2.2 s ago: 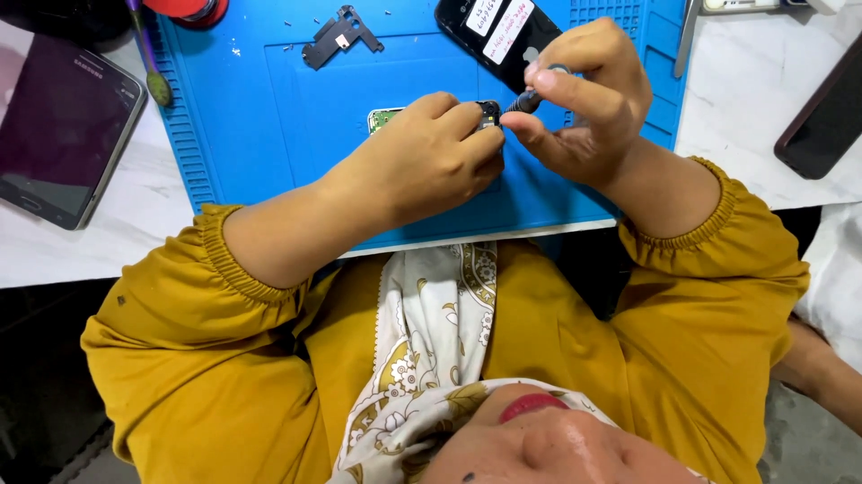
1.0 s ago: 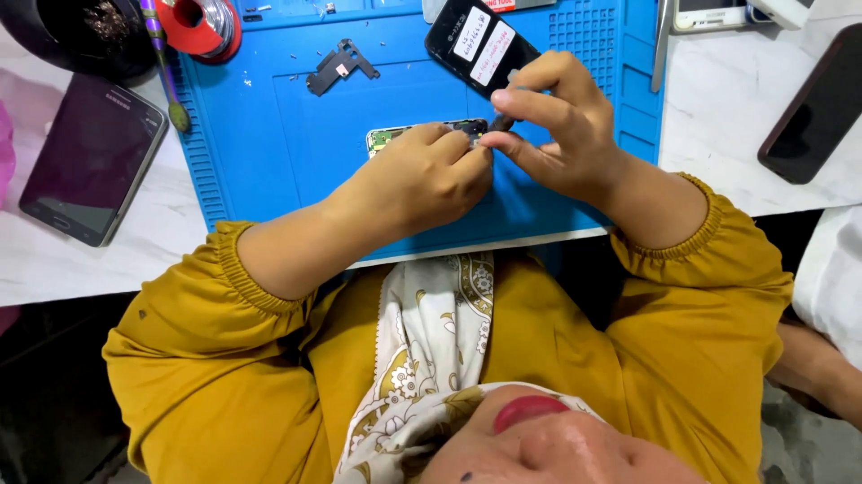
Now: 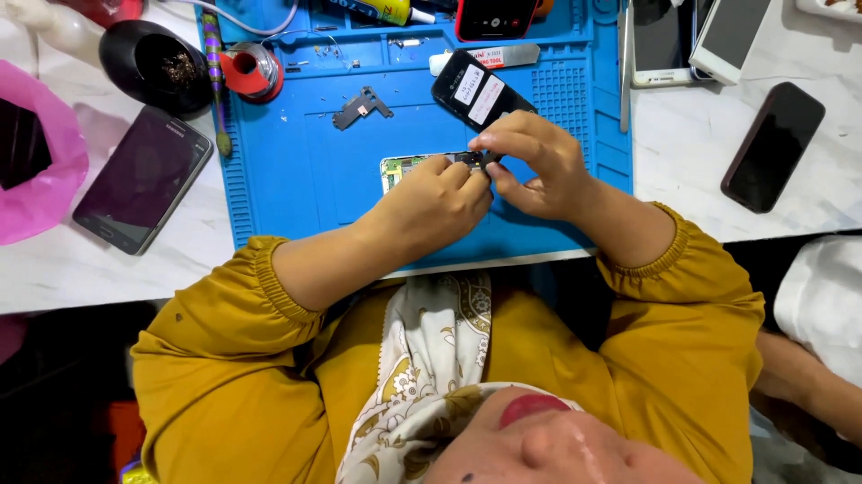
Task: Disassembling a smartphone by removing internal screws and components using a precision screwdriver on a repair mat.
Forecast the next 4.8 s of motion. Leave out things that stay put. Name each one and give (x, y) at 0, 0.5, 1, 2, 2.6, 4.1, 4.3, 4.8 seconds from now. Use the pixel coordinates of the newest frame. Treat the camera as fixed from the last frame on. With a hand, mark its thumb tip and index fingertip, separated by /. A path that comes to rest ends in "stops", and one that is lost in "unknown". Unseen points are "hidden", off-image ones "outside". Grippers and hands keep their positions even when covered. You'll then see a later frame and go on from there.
opened smartphone with exposed internals: (434, 180) (433, 181) (444, 186) (448, 181) (455, 178) (436, 177) stops
black precision screwdriver: (488, 155) (491, 151) (498, 137) (482, 157) (496, 161) (497, 157) (499, 158) (490, 161)
left hand: (471, 188)/(474, 191) (470, 188)/(474, 189) (458, 149)/(447, 166) (494, 162)/(473, 159) (500, 174)/(491, 141) (435, 181)/(499, 109) (419, 158)/(466, 111) (414, 146)/(445, 140)
right hand: (484, 164)/(475, 137) (479, 159)/(476, 127) (474, 155)/(490, 112) (501, 166)/(488, 146) (496, 173)/(483, 158) (516, 155)/(499, 148) (518, 157)/(500, 148) (479, 181)/(486, 149)

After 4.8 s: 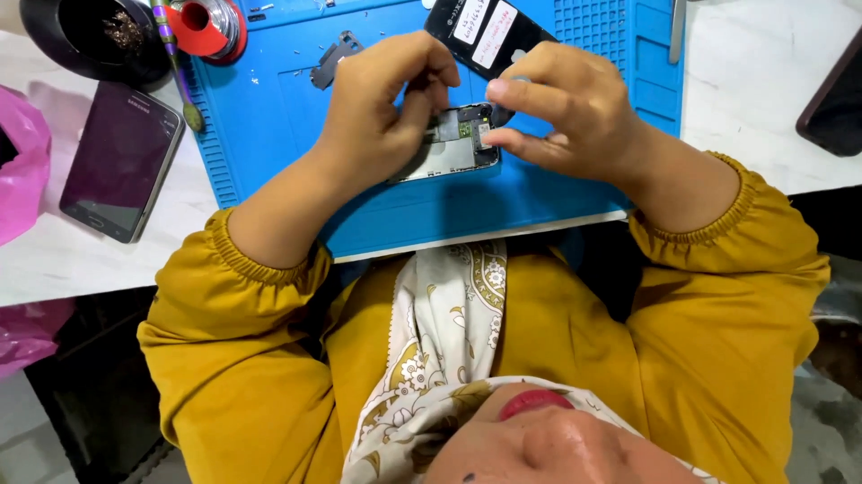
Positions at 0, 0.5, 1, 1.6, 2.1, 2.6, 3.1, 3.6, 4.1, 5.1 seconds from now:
black precision screwdriver: (502, 113) (535, 108) (565, 92) (591, 69) (512, 133) (517, 115) (526, 108) (518, 125) (511, 117) (520, 122)
left hand: (409, 99)/(445, 89) (491, 111)/(488, 119) (499, 110)/(482, 136) (498, 108)/(488, 128) (369, 71)/(363, 90) (485, 130)/(463, 154) (493, 138)/(468, 155) (483, 129)/(471, 148) (475, 129)/(468, 126) (523, 134)/(487, 117)
right hand: (490, 137)/(496, 98) (514, 125)/(548, 106) (535, 108)/(593, 92) (557, 87)/(630, 64) (494, 156)/(514, 119) (491, 143)/(512, 103) (496, 158)/(543, 90) (504, 139)/(524, 115) (510, 132)/(520, 98) (525, 134)/(519, 121)

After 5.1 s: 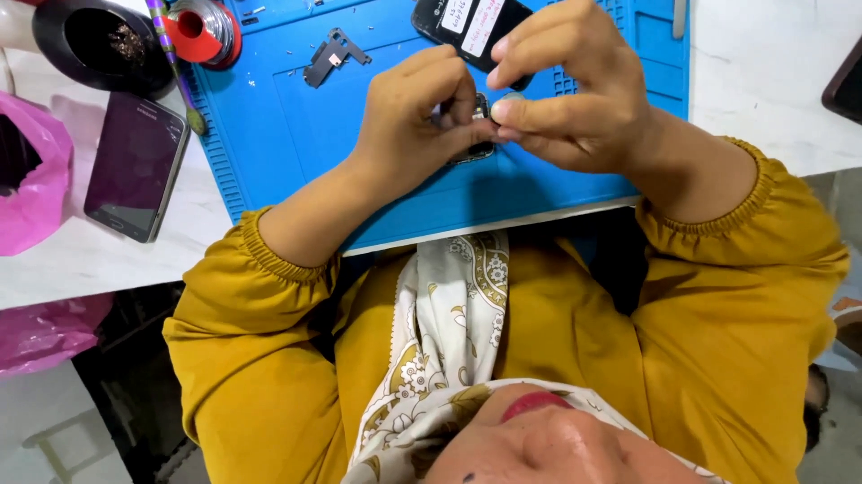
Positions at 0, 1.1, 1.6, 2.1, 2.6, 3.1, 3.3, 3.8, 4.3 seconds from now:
opened smartphone with exposed internals: (434, 134) (422, 137) (418, 140) (413, 150) (411, 148) (435, 140) (435, 148) (377, 97) (372, 100)
black precision screwdriver: (501, 116) (467, 123) (477, 125) (493, 100) (490, 103) (487, 129) (498, 111) (510, 57) (491, 62)
left hand: (512, 128)/(474, 111) (489, 127)/(492, 112) (509, 141)/(470, 110) (414, 119)/(451, 42) (425, 117)/(461, 78) (458, 182)/(449, 103) (459, 182)/(443, 107) (414, 63)/(407, 6) (343, 27)/outside
right hand: (507, 127)/(500, 115) (489, 141)/(480, 132) (488, 148)/(483, 128) (502, 105)/(500, 79) (488, 127)/(494, 89) (491, 129)/(486, 127) (496, 127)/(504, 94) (502, 72)/(516, 37) (494, 73)/(481, 37)

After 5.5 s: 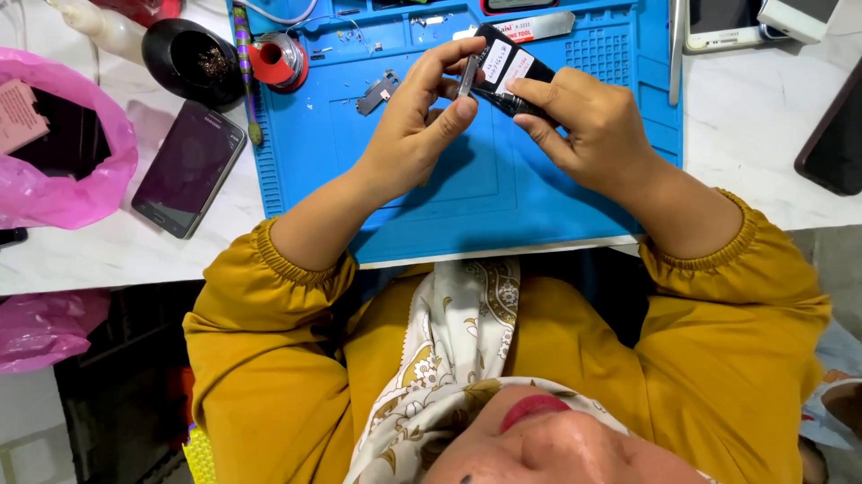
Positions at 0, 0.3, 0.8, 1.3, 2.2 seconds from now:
opened smartphone with exposed internals: (454, 108) (446, 93) (428, 102) stops
black precision screwdriver: (525, 106) (551, 75) (589, 21) (577, 29) (568, 38)
left hand: (467, 103)/(481, 45) (454, 92)/(462, 30) (417, 62)/(450, 18) (422, 65)/(455, 23) (430, 72)/(456, 27)
right hand: (521, 116)/(514, 87) (540, 84)/(550, 57) (574, 34)/(590, 3) (562, 40)/(571, 15) (552, 53)/(558, 19)

